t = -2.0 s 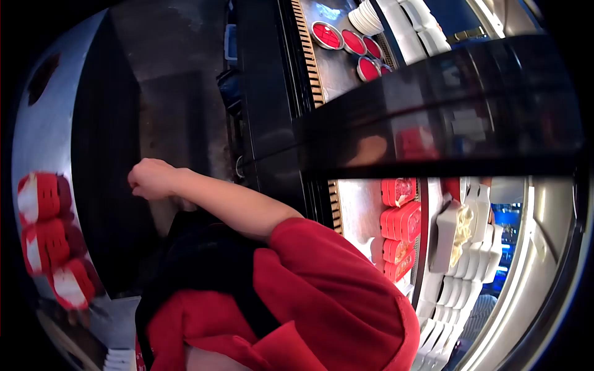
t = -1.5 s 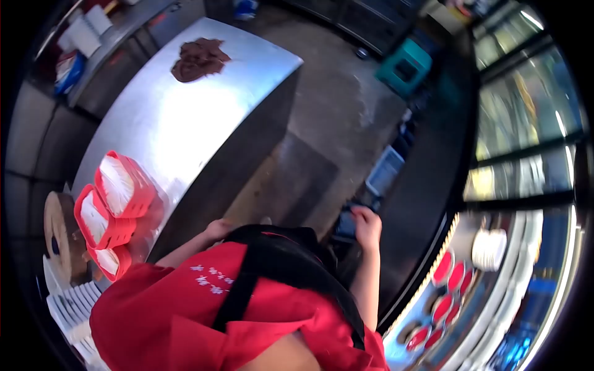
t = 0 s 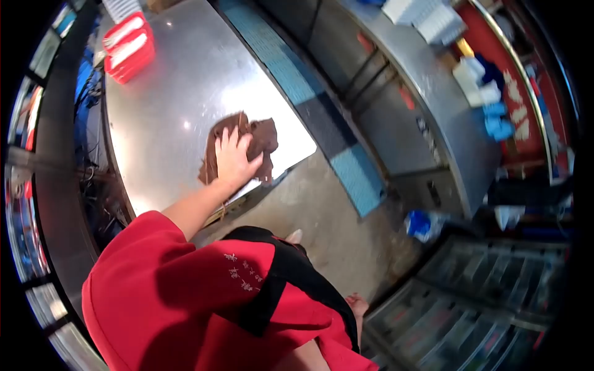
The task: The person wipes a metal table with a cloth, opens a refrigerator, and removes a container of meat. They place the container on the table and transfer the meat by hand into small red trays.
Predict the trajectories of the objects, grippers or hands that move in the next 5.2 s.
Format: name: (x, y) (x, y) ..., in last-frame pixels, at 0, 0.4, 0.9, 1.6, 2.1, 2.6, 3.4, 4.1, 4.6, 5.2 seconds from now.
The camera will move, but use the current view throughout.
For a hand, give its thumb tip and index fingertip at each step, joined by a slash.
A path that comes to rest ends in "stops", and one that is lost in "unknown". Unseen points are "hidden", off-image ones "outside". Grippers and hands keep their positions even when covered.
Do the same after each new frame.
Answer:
brown cloth: (241, 148) (246, 138) (246, 76) (238, 9) (172, 19) stops
left hand: (259, 155)/(249, 137) (267, 141)/(257, 124) (267, 60)/(256, 54) outside outside outside outside outside/(119, 2) unknown
right hand: (355, 293)/(351, 295) (356, 127)/(348, 131) (313, 76)/(308, 77) outside outside outside outside outside outside outside

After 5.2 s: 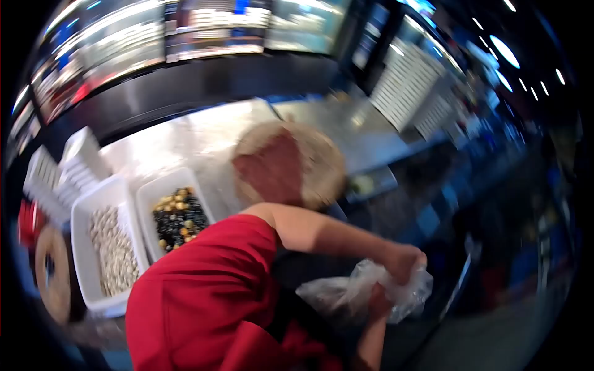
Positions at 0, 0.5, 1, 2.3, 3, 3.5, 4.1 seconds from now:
clear plastic bag: (371, 290) outside outside hidden hidden hidden hidden
upper steel refrigerator door: (501, 315) (501, 315) hidden (486, 235) (502, 231) hidden hidden
left hand: (405, 283)/(414, 274) outside unknown
right hand: (369, 281)/(373, 278) outside outside (447, 334)/(454, 329) (305, 313)/(309, 301) (235, 333)/(239, 321) (137, 265)/(139, 265)

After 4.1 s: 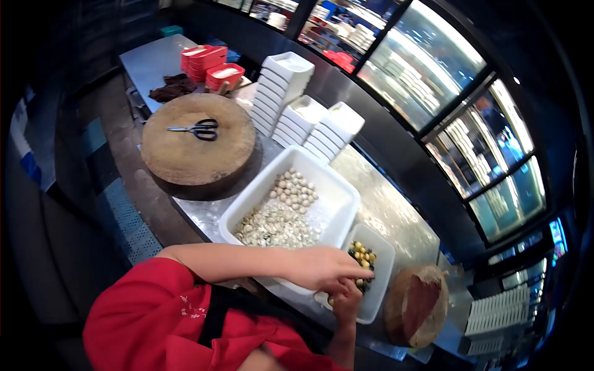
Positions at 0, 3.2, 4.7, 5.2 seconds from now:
lower steel refrigerator door: hidden (111, 216) (156, 367) hidden
lower steel refrigerator door: (147, 359) (147, 359) (180, 366) (170, 256)
left hand: (340, 290)/(365, 273) (192, 350)/(200, 356) outside outside
right hand: (333, 284)/(331, 283) (98, 152)/(106, 139) outside (202, 266)/(193, 255)

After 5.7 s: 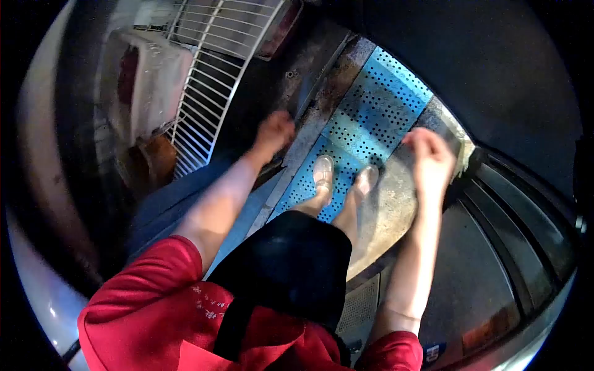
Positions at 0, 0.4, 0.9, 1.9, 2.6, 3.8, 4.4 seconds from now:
plastic container with white lid: (243, 26) (243, 26) (239, 34) (274, 105) (242, 87) (222, 74) (223, 86)
left hand: (293, 127)/(287, 116) (225, 45)/(234, 46) (212, 52)/(224, 41) (264, 118)/(275, 111) (244, 124)/(253, 111) (223, 120)/(230, 112) (219, 126)/(222, 121)
right hand: (415, 134)/(413, 132) (318, 78)/(320, 78) (266, 9)/(275, 13) (297, 108)/(311, 103) (257, 103)/(270, 105) (239, 98)/(235, 92) (225, 122)/(219, 118)

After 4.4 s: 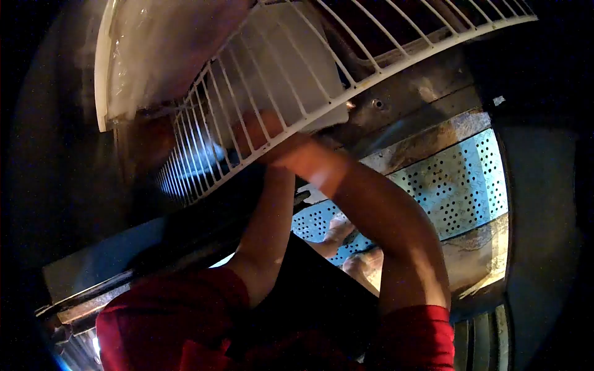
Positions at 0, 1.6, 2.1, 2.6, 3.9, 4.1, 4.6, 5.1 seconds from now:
lower steel refrigerator door: (548, 213) (548, 213) (548, 213) (548, 213) (577, 190) (548, 173) (490, 80) (490, 80)
plastic container with white lid: (278, 79) (277, 90) (273, 96) (279, 112) hidden hidden hidden hidden
clear tub of red marinated meat: (399, 28) (385, 27) (432, 106) (451, 258) outside outside outside hidden
left hand: (249, 126)/(258, 115) (304, 148)/(276, 129) (297, 142)/(285, 125) (374, 236)/(389, 212) unknown
right hand: (256, 137)/(249, 127) (390, 51)/(397, 49) (426, 157)/(427, 158) (423, 303)/(428, 302) outside outside outside unknown

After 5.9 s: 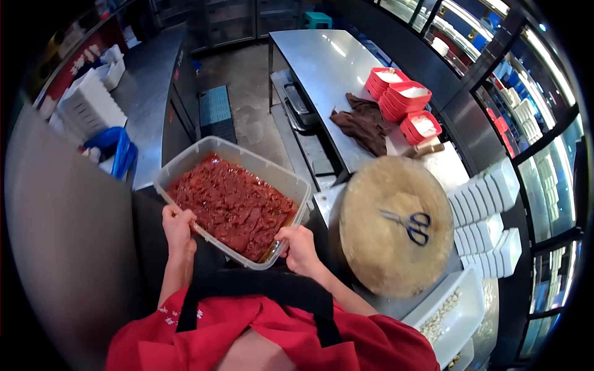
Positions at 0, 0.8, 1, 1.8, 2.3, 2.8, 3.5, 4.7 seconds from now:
brown cloth: (364, 123) (364, 123) (365, 122) (377, 177) stops
clear tub of red marinated meat: (232, 202) (307, 54) (312, 51) (314, 44) stops
stack of red trays with cabbage leaves: (385, 83) (385, 83) (385, 83) (389, 80) (368, 71) (333, 55) (323, 39) (323, 39)
slice of red marinated meat: hidden hidden hidden hidden hidden hidden (322, 19) (338, 49)
left hand: (190, 213)/(179, 212) (284, 37)/(281, 32) (293, 31)/(293, 29) (312, 25)/(314, 24) (301, 20)/(305, 18) (313, 39)/(317, 38) (321, 15)/(324, 16) (330, 31)/(332, 31)
right hand: (278, 233)/(283, 235) (312, 68)/(309, 79) (349, 97)/(361, 100) (371, 79)/(385, 72) (342, 70)/(357, 65) (305, 57)/(321, 50) (322, 23)/(324, 26) (344, 50)/(343, 51)

